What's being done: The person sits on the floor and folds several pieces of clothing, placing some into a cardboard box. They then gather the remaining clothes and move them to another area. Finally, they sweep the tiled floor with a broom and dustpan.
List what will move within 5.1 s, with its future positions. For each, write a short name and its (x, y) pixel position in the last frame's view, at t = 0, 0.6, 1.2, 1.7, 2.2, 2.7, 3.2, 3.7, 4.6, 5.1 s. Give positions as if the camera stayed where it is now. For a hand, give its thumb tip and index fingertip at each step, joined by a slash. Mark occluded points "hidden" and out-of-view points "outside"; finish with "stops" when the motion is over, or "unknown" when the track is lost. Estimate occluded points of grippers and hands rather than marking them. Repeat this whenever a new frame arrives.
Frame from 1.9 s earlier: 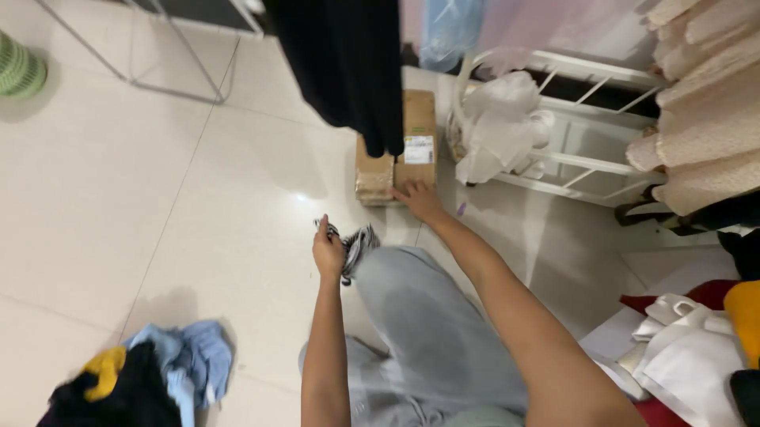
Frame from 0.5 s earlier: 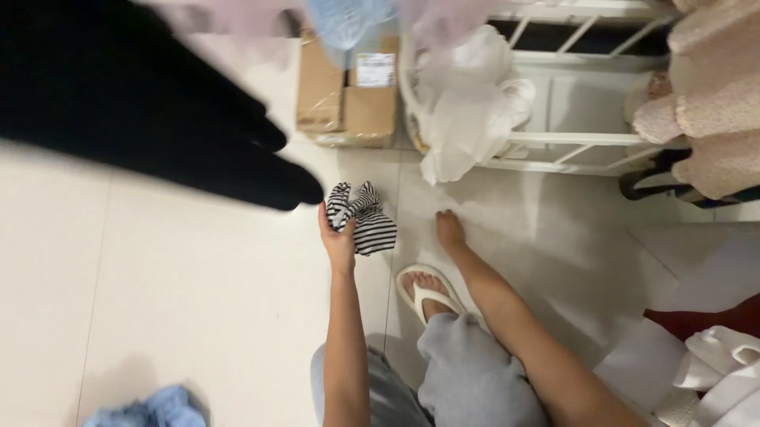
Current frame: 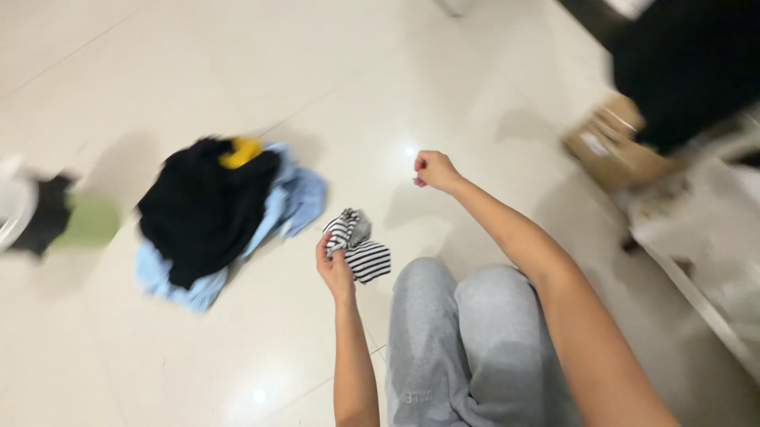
black and white striped garment: (357, 247) (283, 259) (265, 260) (250, 302) (211, 305) (211, 300) (241, 275) (162, 338) outside (69, 392)
bundle of mixed clothes: (226, 217) (226, 217) (224, 217) (240, 227) (220, 247) (209, 243) (211, 226) (136, 235) (17, 218) (72, 251)
pale pink and black garments: (208, 208) (208, 208) (174, 227) (196, 233) (102, 312) stops
left hand: (339, 250)/(332, 233) (239, 245)/(227, 246) (198, 242)/(213, 245) (176, 308)/(182, 304) (134, 331)/(144, 330) (135, 313)/(141, 313) (168, 261)/(175, 269) (28, 308)/(57, 318) outside outside
right hand: (421, 172)/(419, 173) (268, 171)/(278, 143) (228, 244)/(214, 242) (224, 217)/(226, 208) (247, 254)/(244, 248) (265, 169)/(272, 167) (295, 54)/(312, 56) (110, 30)/(136, 1) outside (91, 47)/(62, 56)

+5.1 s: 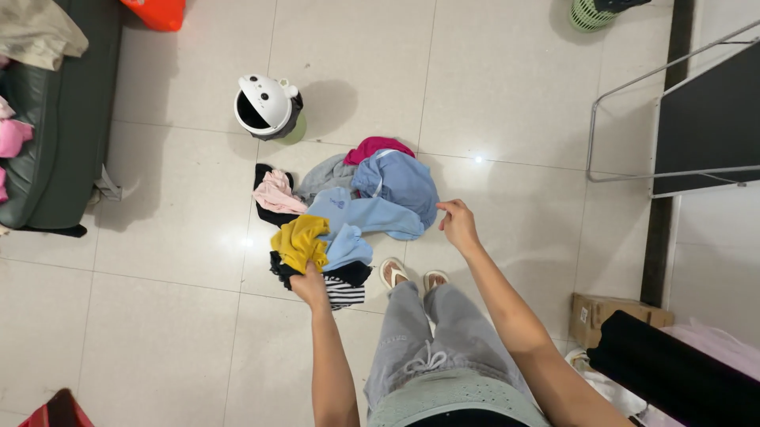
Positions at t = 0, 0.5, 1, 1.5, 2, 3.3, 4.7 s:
black and white striped garment: (344, 293) (369, 256) (403, 216) (405, 217) (384, 262) (354, 268) (372, 86)
bundle of mixed clothes: (344, 216) (345, 193) (365, 190) (363, 198) (352, 213) (324, 257) (331, 20)
pale pink and black garments: (275, 195) (275, 195) (275, 195) (275, 195) (275, 195) (287, 200) outside
left hand: (309, 262)/(306, 265) (337, 236)/(338, 249) (376, 210)/(378, 221) (385, 210)/(385, 219) (351, 250)/(365, 259) (331, 275)/(335, 280) (304, 28)/(282, 30)
right hand: (450, 218)/(437, 210) (405, 174)/(407, 165) (405, 166)/(412, 148) (397, 176)/(395, 172) (358, 254)/(359, 250) (321, 213)/(319, 203) outside

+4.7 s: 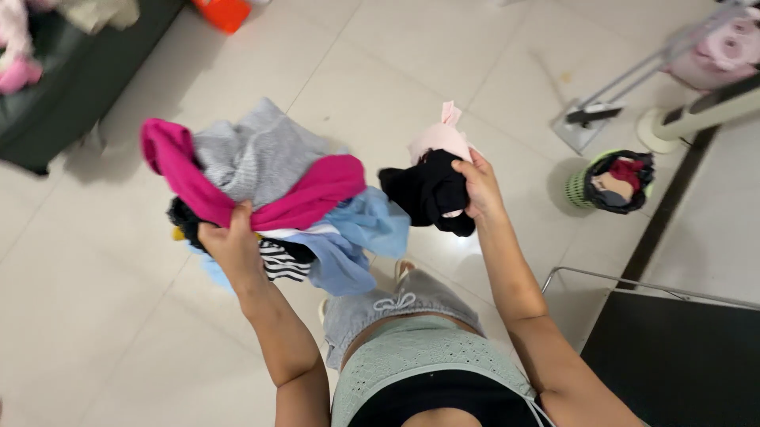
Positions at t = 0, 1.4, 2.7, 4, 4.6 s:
black and white striped garment: (283, 261) outside outside outside outside
bundle of mixed clothes: (275, 196) outside outside (744, 31) (759, 23)
pale pink and black garments: (436, 172) outside outside (723, 55) (759, 47)
left hand: (244, 201)/(229, 190) outside outside outside (749, 12)/(751, 16)
right hand: (455, 163)/(450, 144) outside outside (744, 60)/(737, 67) outside

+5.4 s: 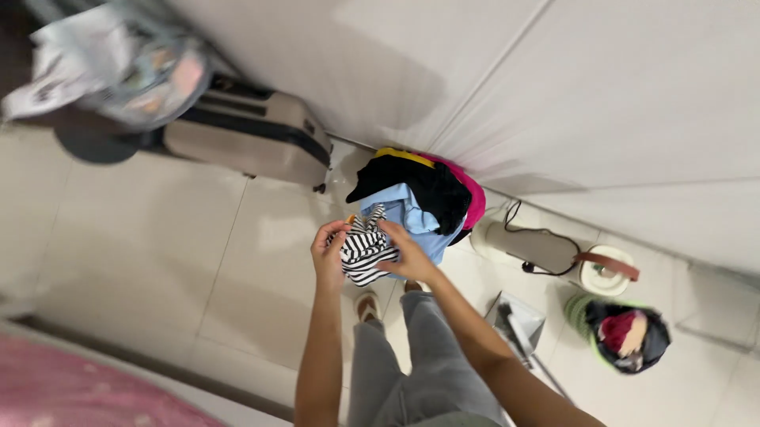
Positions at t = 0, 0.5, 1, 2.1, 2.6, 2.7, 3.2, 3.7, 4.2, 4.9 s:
black and white striped garment: (367, 248) (353, 275) (435, 245) (342, 284) hidden hidden hidden hidden hidden hidden
small purple hair clip: hidden hidden hidden (115, 315) outside outside outside outside outside outside
left hand: (344, 233)/(342, 224) (336, 275)/(329, 260) (402, 231)/(391, 222) (99, 359)/(49, 370) outside outside outside outside outside outside
right hand: (383, 268)/(384, 229) (373, 262)/(371, 252) (462, 228)/(463, 217) (111, 304)/(108, 298) outside outside outside outside outside outside

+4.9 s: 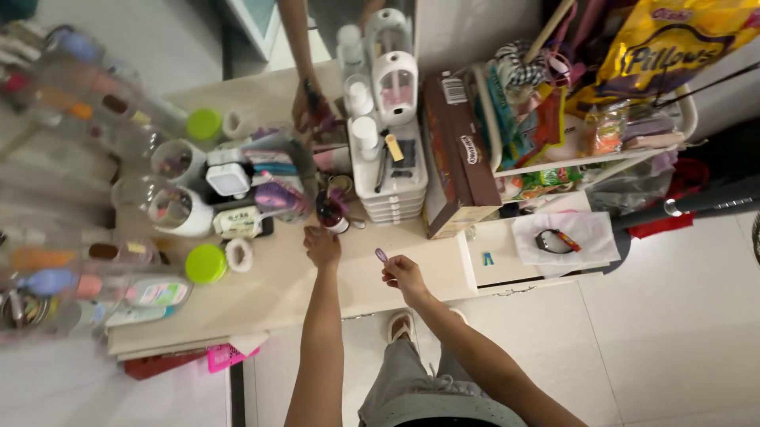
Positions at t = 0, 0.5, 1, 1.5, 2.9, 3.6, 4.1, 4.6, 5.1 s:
small purple hair clip: (381, 255) (397, 244) (402, 239) hidden hidden hidden (411, 296) hidden hidden
yellow hair clip: hidden hidden hidden hidden (359, 242) (370, 210) (353, 234) (358, 230) (372, 220)
small clear plastic drawer: (393, 200) (393, 200) (393, 200) (392, 198) (392, 207) (404, 221) (399, 241) stops
left hand: (336, 237)/(319, 221) (323, 232)/(313, 220) (337, 244)/(331, 241) (352, 247)/(347, 245) (347, 241)/(357, 237) (363, 203)/(374, 200) (342, 226)/(350, 227) (350, 226)/(355, 225) (362, 222)/(366, 215)
right hand: (388, 264)/(389, 266) (404, 251)/(404, 254) (408, 231)/(409, 223) (392, 198)/(385, 207) (393, 217)/(395, 221) (397, 240)/(393, 244) (405, 281)/(395, 281) (377, 209)/(374, 197) (378, 231)/(375, 213)

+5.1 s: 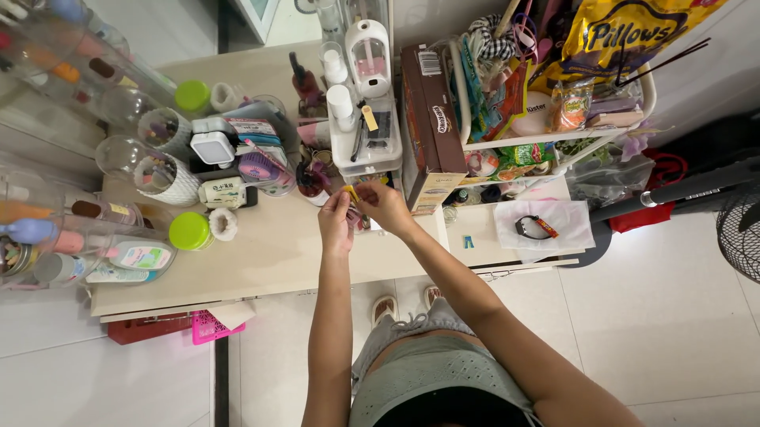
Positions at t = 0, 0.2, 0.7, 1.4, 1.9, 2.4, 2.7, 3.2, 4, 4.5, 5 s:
yellow hair clip: (353, 193) (373, 181) (394, 190) (393, 193) hidden hidden hidden hidden hidden hidden hidden
small clear plastic drawer: (369, 213) (369, 213) (369, 213) (369, 213) (378, 196) (373, 194) (378, 179) hidden hidden hidden hidden
left hand: (344, 195)/(349, 190) (343, 189)/(348, 182) (355, 176)/(353, 177) (355, 206)/(349, 191) (379, 200)/(380, 187) (384, 218)/(356, 194) (375, 180)/(356, 161) (513, 267)/(526, 240) outside outside outside
right hand: (357, 203)/(356, 186) (377, 193)/(373, 178) (392, 197)/(387, 189) (395, 202)/(396, 193) (394, 210)/(400, 207) (393, 223)/(394, 219) (392, 222)/(392, 216) (540, 272)/(551, 266) outside outside outside

